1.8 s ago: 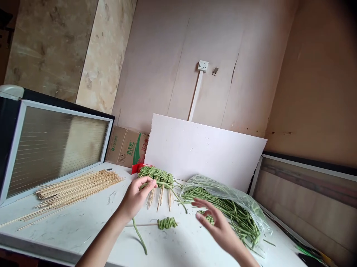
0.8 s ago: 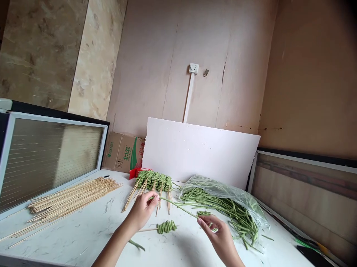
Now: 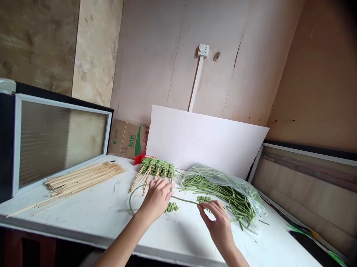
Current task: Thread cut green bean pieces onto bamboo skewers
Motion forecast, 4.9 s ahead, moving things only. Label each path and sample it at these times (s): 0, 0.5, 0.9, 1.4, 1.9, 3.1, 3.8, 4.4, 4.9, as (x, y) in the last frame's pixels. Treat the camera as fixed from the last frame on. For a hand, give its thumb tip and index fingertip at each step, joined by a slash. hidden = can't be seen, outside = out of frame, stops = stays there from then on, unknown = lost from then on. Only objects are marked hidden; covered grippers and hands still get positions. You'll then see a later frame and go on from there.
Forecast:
long green bean: (151, 185) (150, 192) (148, 201) (147, 202) (146, 203) (147, 201) (147, 205) (144, 210) (140, 210)
short green bean piece: hidden hidden hidden hidden hidden hidden hidden (199, 224) (200, 210)
left hand: (171, 193)/(174, 191) (186, 205)/(188, 209) (188, 208)/(192, 212) (191, 213)/(190, 216) (192, 218)/(190, 225) (186, 219)/(191, 207) (187, 218)/(188, 216) (188, 222)/(192, 231) (189, 218)/(190, 220)
right hand: (200, 209)/(198, 207) (195, 214)/(193, 212) (197, 214)/(195, 208) (196, 216)/(193, 214) (199, 219)/(194, 222) (193, 222)/(193, 212) (198, 215)/(193, 213) (196, 218)/(192, 224) (201, 210)/(197, 209)

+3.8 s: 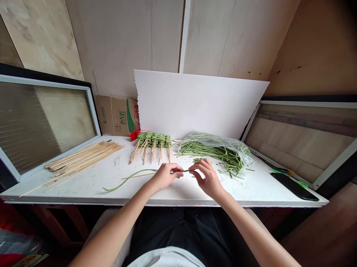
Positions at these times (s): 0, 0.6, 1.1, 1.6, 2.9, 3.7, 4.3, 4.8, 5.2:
long green bean: (146, 170) (143, 174) (140, 174) (140, 174) (147, 181) (146, 181) (147, 181) (144, 182) (144, 182)
short green bean piece: hidden (194, 177) (196, 167) (198, 176) hidden hidden hidden (196, 177) (196, 177)
left hand: (184, 175)/(185, 173) (185, 177)/(188, 183) (185, 174)/(186, 176) (179, 172)/(188, 172) (184, 179)/(189, 182) (189, 179)/(190, 179) (189, 178)/(189, 180) (186, 170)/(188, 172) (187, 176)/(188, 171)
right hand: (192, 171)/(188, 170) (191, 173)/(187, 178) (196, 167)/(193, 167) (197, 170)/(198, 177) (190, 175)/(189, 180) (190, 174)/(191, 176) (188, 177)/(191, 181) (198, 168)/(197, 168) (198, 171)/(199, 176)

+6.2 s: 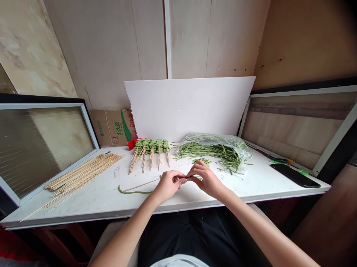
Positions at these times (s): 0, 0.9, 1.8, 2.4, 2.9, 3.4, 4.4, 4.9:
long green bean: (148, 193) (150, 191) (152, 192) (154, 191) (156, 190) (156, 190) (156, 187) (156, 187)
left hand: (188, 179)/(188, 179) (191, 183)/(187, 191) (187, 177)/(181, 170) (188, 178)/(183, 170) (188, 177)/(186, 174) (186, 176)/(186, 176) (191, 180)/(190, 181) (193, 181)/(191, 182)
right hand: (188, 177)/(186, 178) (188, 182)/(187, 183) (200, 171)/(199, 173) (191, 178)/(184, 173) (190, 172)/(186, 174) (188, 174)/(186, 175) (195, 168)/(195, 169) (198, 168)/(198, 173)

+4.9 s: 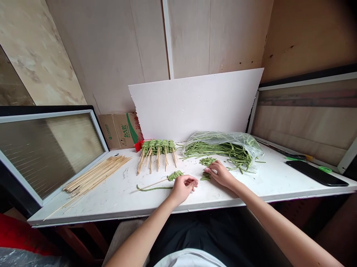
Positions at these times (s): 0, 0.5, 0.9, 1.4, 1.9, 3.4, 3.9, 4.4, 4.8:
left hand: (200, 181)/(199, 182) (200, 181)/(199, 182) (201, 182)/(199, 182) (199, 180)/(197, 178) (198, 180)/(193, 175) (195, 180)/(194, 186) (196, 179)/(196, 185) (196, 175)/(196, 182) (195, 176)/(195, 181)
right hand: (205, 168)/(206, 173) (206, 167)/(205, 175) (209, 164)/(203, 162) (204, 167)/(198, 165) (196, 176)/(192, 178) (197, 178)/(194, 180) (194, 178)/(195, 179) stops

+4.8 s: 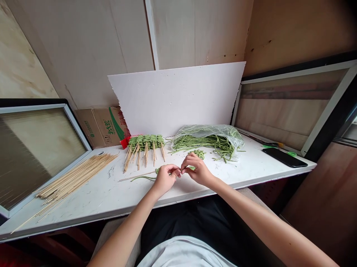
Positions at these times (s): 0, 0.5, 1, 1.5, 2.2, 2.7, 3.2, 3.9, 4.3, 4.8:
right hand: (181, 168)/(181, 171) (179, 169)/(181, 170) (192, 157)/(189, 158) (193, 159)/(194, 166) (183, 168)/(183, 168) (182, 169)/(182, 169) (183, 168)/(183, 170) (193, 160)/(196, 166) (185, 169)/(183, 164) (183, 166)/(183, 166)

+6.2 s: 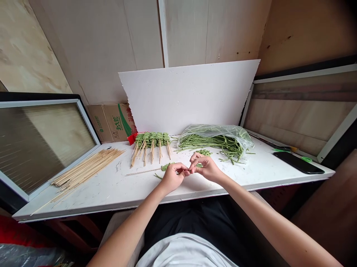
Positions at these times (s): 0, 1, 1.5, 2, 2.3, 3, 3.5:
left hand: (190, 171)/(191, 173) (190, 167)/(190, 170) (191, 169)/(190, 173) (189, 171)/(183, 158) (193, 173)/(188, 163) (191, 173)/(191, 177) (191, 171)/(192, 174)
right hand: (189, 170)/(190, 170) (198, 154)/(195, 155) (201, 160)/(203, 165) (195, 164)/(191, 159) (191, 170)/(189, 170) (190, 170)/(190, 173) (194, 159)/(193, 161)

